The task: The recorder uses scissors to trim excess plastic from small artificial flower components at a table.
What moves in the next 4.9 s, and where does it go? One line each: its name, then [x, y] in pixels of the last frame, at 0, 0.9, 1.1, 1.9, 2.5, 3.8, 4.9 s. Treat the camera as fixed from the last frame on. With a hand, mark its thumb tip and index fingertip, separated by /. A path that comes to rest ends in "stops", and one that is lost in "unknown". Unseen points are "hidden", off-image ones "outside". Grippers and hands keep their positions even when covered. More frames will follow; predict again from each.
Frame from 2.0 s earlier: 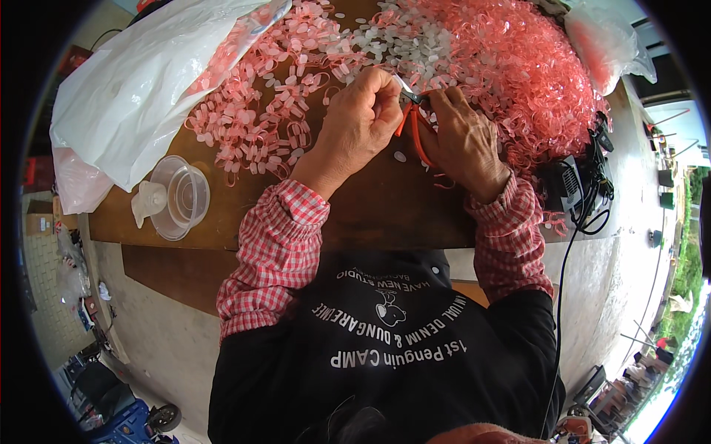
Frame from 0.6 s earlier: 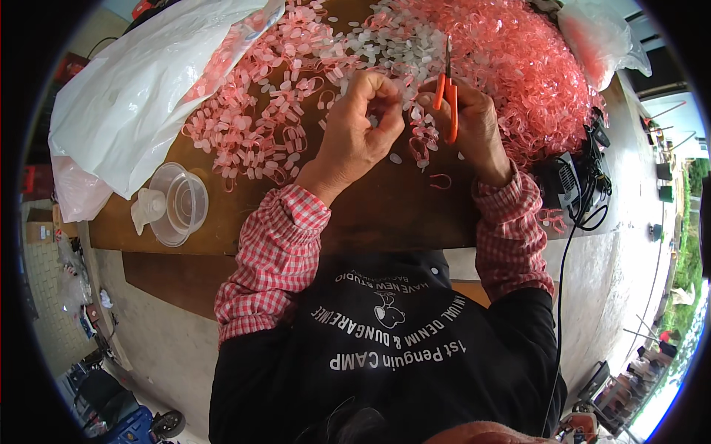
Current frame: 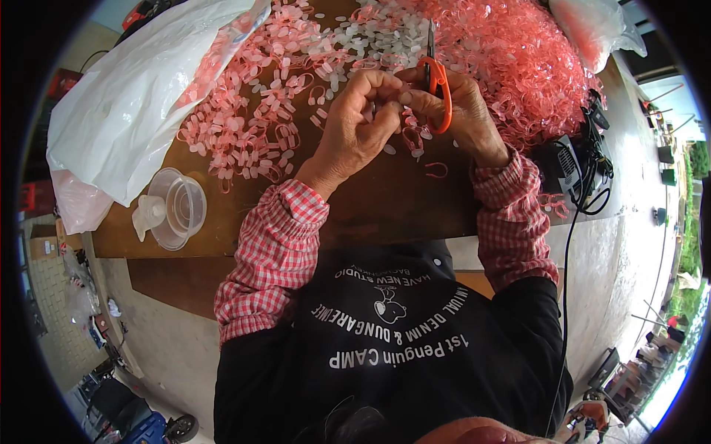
orange-handled scissors: [433, 69] [408, 77] [434, 73] [471, 57] [473, 53] [457, 66] [410, 97]
small pink plastic loop with white tabs: hidden hidden hidden hidden hidden [358, 46] [376, 75]
left hand: [395, 108]/[397, 88] [401, 100]/[401, 85] [370, 75]/[371, 64] [346, 86]/[342, 73] [434, 125]/[443, 75] [348, 61]/[350, 47] [366, 76]/[374, 70]
right hand: [408, 92]/[396, 86] [413, 97]/[422, 72] [434, 83]/[445, 72] [454, 73]/[467, 67] [450, 69]/[454, 64] [442, 82]/[458, 80] [393, 139]/[412, 83]

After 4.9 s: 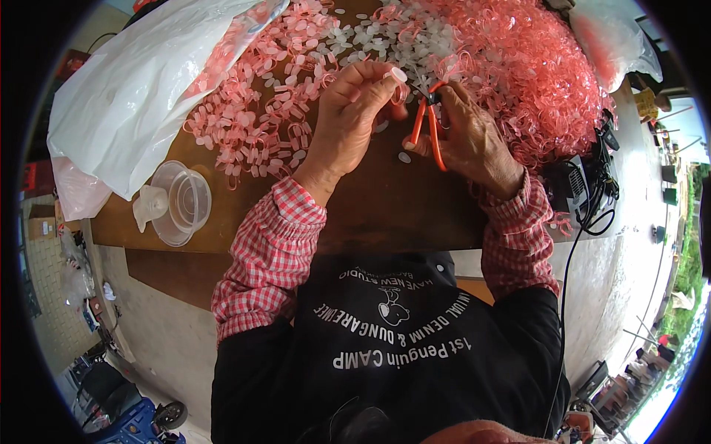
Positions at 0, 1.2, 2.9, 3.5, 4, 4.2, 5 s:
orange-handled scissors: [430, 105] [450, 93] [463, 83] [454, 81] [426, 96] stops
small pink plastic loop with white tabs: [399, 81] [394, 78] [433, 102] [427, 99] [405, 72] stops
left hand: [388, 80]/[396, 75] [392, 87]/[393, 73] [427, 115]/[422, 112] [418, 107]/[411, 102] [401, 90]/[394, 85] stops
right hand: [409, 147]/[432, 91] [427, 107]/[441, 108] [436, 99]/[445, 86] [445, 100]/[452, 93] [420, 117]/[437, 84] [416, 119]/[441, 81] [415, 115]/[437, 96]

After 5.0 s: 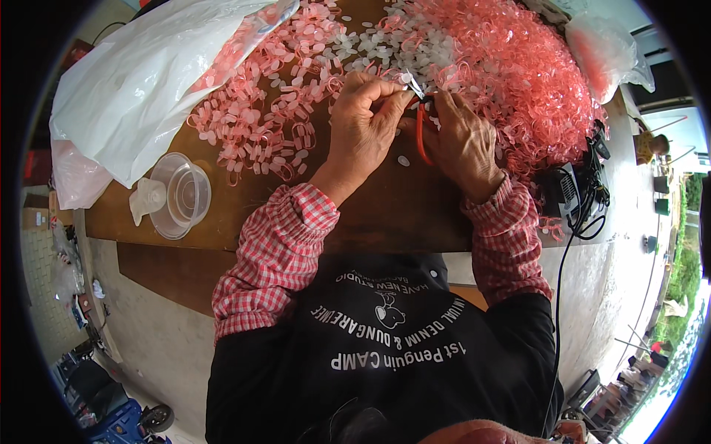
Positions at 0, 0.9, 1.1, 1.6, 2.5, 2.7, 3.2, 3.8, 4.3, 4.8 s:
orange-handled scissors: [423, 105] [448, 97] [440, 100] [506, 81] [440, 97] [426, 105] [420, 107] [421, 112] [434, 101] [427, 105]
small pink plastic loop with white tabs: hidden hidden hidden hidden hidden [375, 86] [401, 86] [395, 87] stops
left hand: [406, 97]/[400, 94] [412, 128]/[418, 116] [418, 133]/[426, 117] [416, 153]/[424, 129] [350, 124]/[350, 99] [378, 109]/[367, 81] [405, 107]/[392, 76] [398, 109]/[386, 84] [382, 92]/[390, 75] [393, 96]/[400, 85]
right hand: [414, 121]/[436, 104] [436, 118]/[435, 112] [435, 113]/[435, 107] [480, 82]/[475, 92] [433, 112]/[448, 109] [420, 121]/[435, 103] [417, 128]/[433, 101] [412, 121]/[437, 120] [417, 118]/[449, 116] [426, 122]/[437, 91]

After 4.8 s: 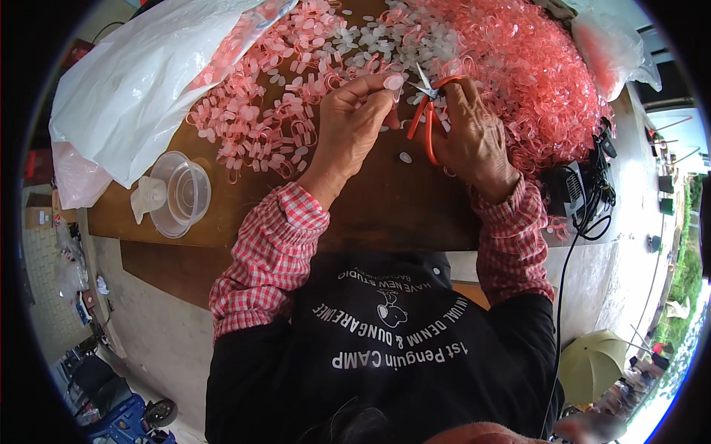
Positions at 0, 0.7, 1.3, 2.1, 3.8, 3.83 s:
orange-handled scissors: [430, 100] [415, 105] [447, 92] [439, 88] [480, 81] [490, 79]
left hand: [394, 91]/[402, 80] [389, 92]/[393, 78] [395, 99]/[398, 77] [415, 117]/[411, 94] [420, 119]/[418, 111] [419, 123]/[416, 115]
right hand: [429, 118]/[440, 85] [414, 125]/[432, 103] [425, 112]/[428, 100] [423, 107]/[426, 95] [451, 102]/[442, 97] [455, 98]/[447, 94]

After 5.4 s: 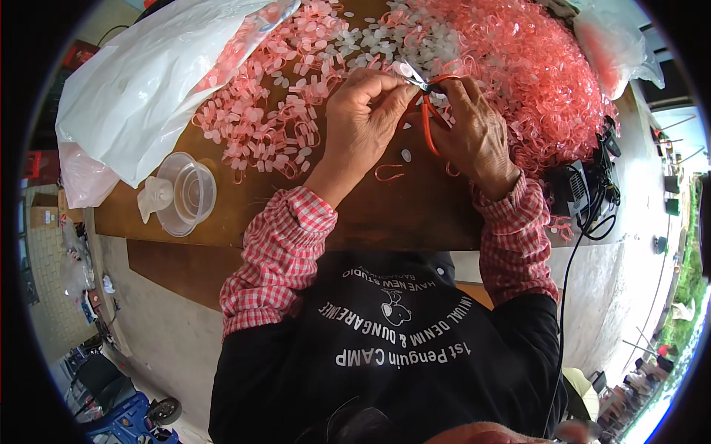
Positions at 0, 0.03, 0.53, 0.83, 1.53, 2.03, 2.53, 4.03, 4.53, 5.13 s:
orange-handled scissors: [427, 93] [427, 94] [429, 101] [450, 83] [446, 84] [474, 86] [560, 79] [426, 104] [428, 105] [447, 88]
left hand: [409, 91]/[405, 88] [410, 92]/[405, 89] [409, 99]/[401, 96] [401, 98]/[405, 92] [417, 109]/[416, 101] [432, 112]/[429, 110] [419, 126]/[412, 126] [395, 92]/[404, 93] [396, 94]/[403, 91] [407, 109]/[408, 99]
right hand: [419, 117]/[440, 84] [420, 117]/[439, 84] [429, 114]/[440, 104] [432, 104]/[439, 91] [426, 105]/[431, 91] [445, 97]/[445, 86] [528, 74]/[521, 66] [432, 121]/[438, 87] [428, 114]/[441, 102] [425, 108]/[431, 97]

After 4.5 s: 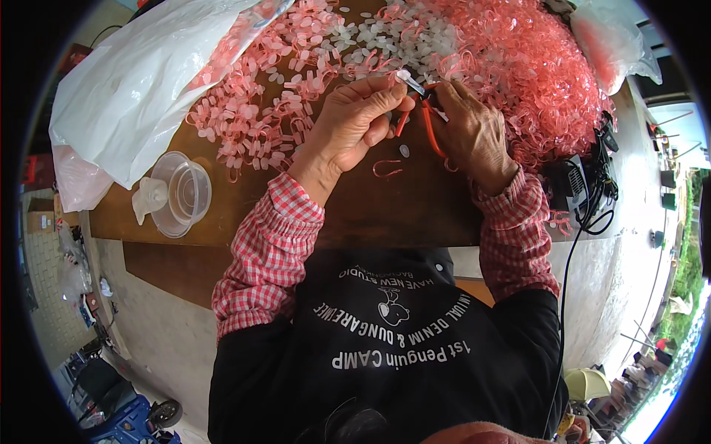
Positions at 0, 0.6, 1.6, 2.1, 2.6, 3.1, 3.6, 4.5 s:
orange-handled scissors: [425, 100] [445, 82] [458, 74] [450, 79] [428, 95] [421, 101] stops
small pink plastic loop with white tabs: [402, 77] [410, 88] hidden hidden hidden hidden hidden hidden
small pink plastic loop with white tabs: hidden hidden hidden [409, 85] [393, 79] [397, 88] [398, 85] [401, 82]
left hand: [394, 88]/[400, 85] [405, 103]/[406, 94] [342, 102]/[343, 92] [397, 87]/[409, 81] [375, 71]/[392, 65] [385, 78]/[399, 69] stops
right hand: [426, 108]/[438, 96] [422, 103]/[429, 92] [457, 86]/[471, 84] [426, 99]/[433, 85] [422, 119]/[434, 85] [417, 127]/[429, 90] [413, 129]/[429, 91] [408, 120]/[440, 111]

